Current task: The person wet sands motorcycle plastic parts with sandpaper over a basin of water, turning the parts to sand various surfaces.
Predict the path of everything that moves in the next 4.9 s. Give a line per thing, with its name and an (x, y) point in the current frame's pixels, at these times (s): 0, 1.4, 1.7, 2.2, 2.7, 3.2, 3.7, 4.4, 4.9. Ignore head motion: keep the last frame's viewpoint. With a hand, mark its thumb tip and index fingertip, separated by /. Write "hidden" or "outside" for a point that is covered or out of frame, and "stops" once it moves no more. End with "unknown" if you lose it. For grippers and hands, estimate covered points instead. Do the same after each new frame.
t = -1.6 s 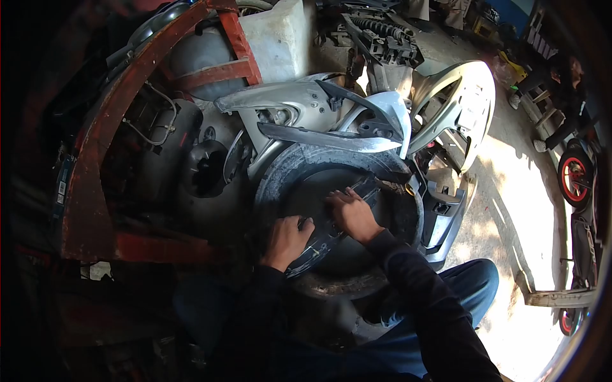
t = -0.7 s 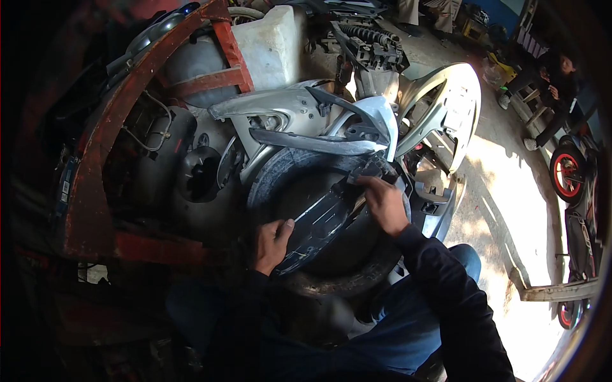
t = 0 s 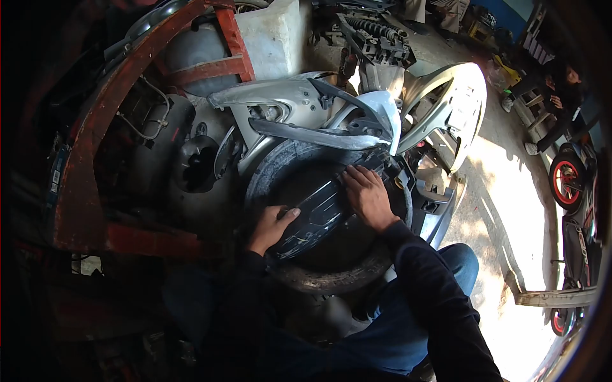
long black plastic motorcycle panel: (325, 207) (335, 207) (335, 206) (336, 203) (336, 204) (331, 203) (332, 204) stops
small piece of gray sandpaper: (345, 177) (350, 190) (365, 185) (372, 177) (380, 173) (377, 170) (376, 172) (366, 177) (373, 172)
right hand: (349, 192)/(344, 172) (353, 208)/(350, 190) (365, 202)/(364, 183) (371, 195)/(371, 175) (380, 186)/(380, 169) (372, 188)/(373, 168) (371, 188)/(377, 167) (365, 194)/(364, 177) (371, 188)/(370, 173)

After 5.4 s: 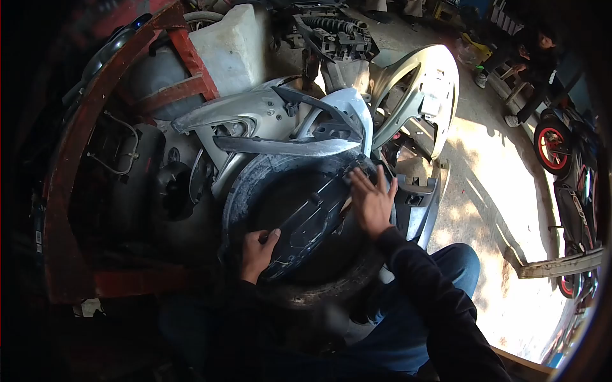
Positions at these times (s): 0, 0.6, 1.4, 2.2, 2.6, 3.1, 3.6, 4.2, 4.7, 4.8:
small piece of gray sandpaper: (352, 177) (325, 195) (310, 199) (318, 206) (325, 197) (324, 194) (327, 198) (320, 196) (330, 195) (332, 192)
right hand: (353, 192)/(353, 175) (327, 209)/(325, 190) (315, 216)/(308, 201) (326, 222)/(317, 204) (336, 211)/(326, 194) (330, 216)/(323, 196) (332, 217)/(326, 199) (331, 208)/(323, 192) (338, 210)/(331, 192) (334, 213)/(327, 196)

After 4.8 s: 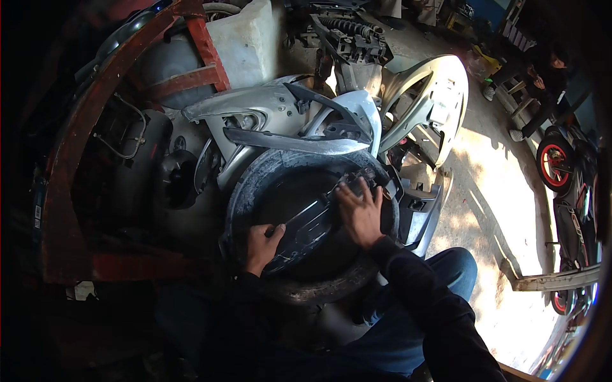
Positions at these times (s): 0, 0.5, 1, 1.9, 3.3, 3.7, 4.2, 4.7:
long black plastic motorcycle panel: (316, 221) (323, 215) (337, 200) (284, 191) (263, 222) (265, 236) (271, 232) (269, 230)
small piece of gray sandpaper: (339, 190) (340, 193) (377, 161) (305, 211) hidden (297, 220) (296, 227) (289, 233)
left hand: (283, 225)/(277, 236) (279, 227)/(276, 244) (298, 238)/(293, 253) (311, 244)/(306, 233) (239, 244)/(251, 232) (247, 255)/(258, 238) (238, 260)/(249, 243) (230, 255)/(244, 239)
right hand: (340, 211)/(335, 194) (348, 213)/(339, 192) (378, 167)/(375, 161) (308, 215)/(300, 209) (325, 211)/(321, 209) (303, 229)/(291, 219) (303, 240)/(295, 227) (300, 249)/(290, 235)

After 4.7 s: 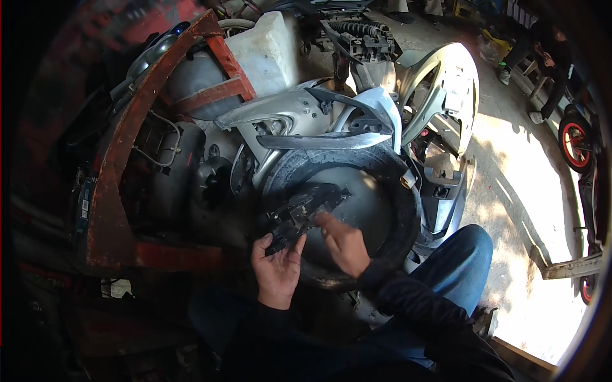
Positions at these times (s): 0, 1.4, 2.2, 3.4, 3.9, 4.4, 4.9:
small piece of gray sandpaper: (318, 217) (329, 205) (317, 214) (317, 196) (316, 204) (323, 200) (312, 215)
left hand: (266, 236)/(278, 223) (270, 223)/(284, 213) (276, 222)/(292, 213) (287, 216)/(301, 208) (297, 232)/(307, 224) (294, 224)/(304, 217) (279, 216)/(300, 205)
right hand: (328, 231)/(319, 219) (336, 222)/(329, 202) (325, 215)/(317, 213) (330, 212)/(318, 203) (334, 210)/(322, 204) (331, 220)/(321, 205) (320, 247)/(310, 223)

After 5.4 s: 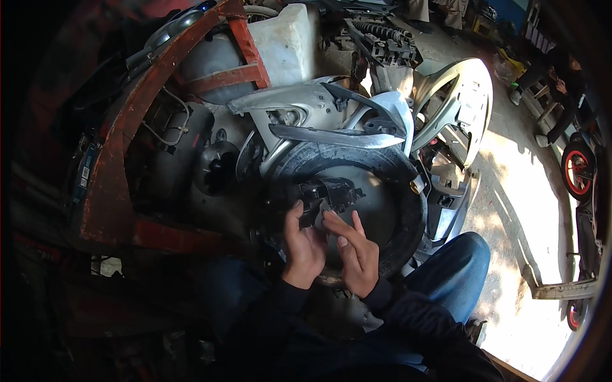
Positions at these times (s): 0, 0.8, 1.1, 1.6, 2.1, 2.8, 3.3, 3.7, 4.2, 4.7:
small piece of gray sandpaper: (322, 215) (351, 207) (325, 217) (339, 216) (353, 221) (348, 208) (347, 213) (344, 209) (353, 200) (340, 212)
left hand: (294, 203)/(317, 200) (287, 200)/(305, 192) (290, 206)/(314, 200) (291, 205)/(324, 193) (297, 209)/(320, 194) (303, 210)/(329, 196) (304, 209)/(329, 196) (300, 205)/(327, 193) (301, 204)/(326, 190) (309, 201)/(341, 188)
right hand: (341, 237)/(325, 224) (366, 226)/(354, 211) (329, 241)/(327, 217) (340, 238)/(342, 211) (359, 236)/(349, 217) (363, 220)/(354, 201) (361, 221)/(344, 205) (353, 231)/(342, 207) (353, 229)/(345, 203) (345, 236)/(336, 201)

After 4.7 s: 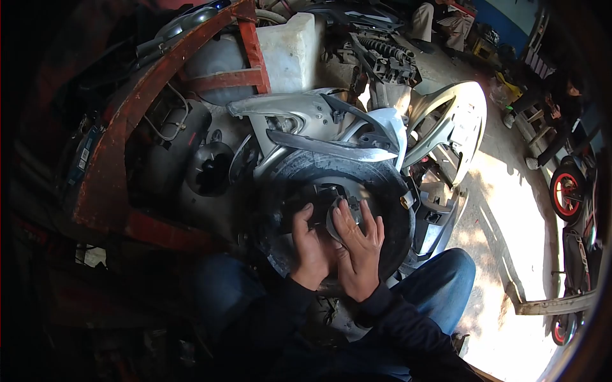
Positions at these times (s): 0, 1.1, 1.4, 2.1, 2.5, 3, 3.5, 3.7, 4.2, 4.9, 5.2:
long black plastic motorcycle panel: (314, 202) (321, 204) (326, 199) (338, 199) (336, 201) (331, 198) (331, 198) (333, 198) (328, 204) (318, 213) (321, 230)
small piece of gray sandpaper: (335, 219) (359, 205) (359, 200) (358, 215) (358, 215) (345, 211) (343, 211) (354, 205) (349, 211) (324, 231) (331, 246)
left hand: (306, 206)/(337, 196) (296, 212)/(318, 203) (303, 202)/(332, 193) (322, 206)/(347, 202) (313, 206)/(336, 197) (314, 205)/(341, 198) (315, 207)/(340, 200) (315, 204)/(342, 196) (321, 208)/(346, 201) (314, 210)/(333, 213) (320, 263)/(340, 242)
right hand: (338, 242)/(332, 208) (365, 216)/(358, 199) (366, 225)/(360, 199) (360, 231)/(359, 210) (360, 231)/(356, 213) (347, 240)/(339, 221) (347, 240)/(338, 216) (360, 226)/(356, 203) (356, 235)/(348, 210) (338, 257)/(323, 233) (341, 255)/(328, 240)

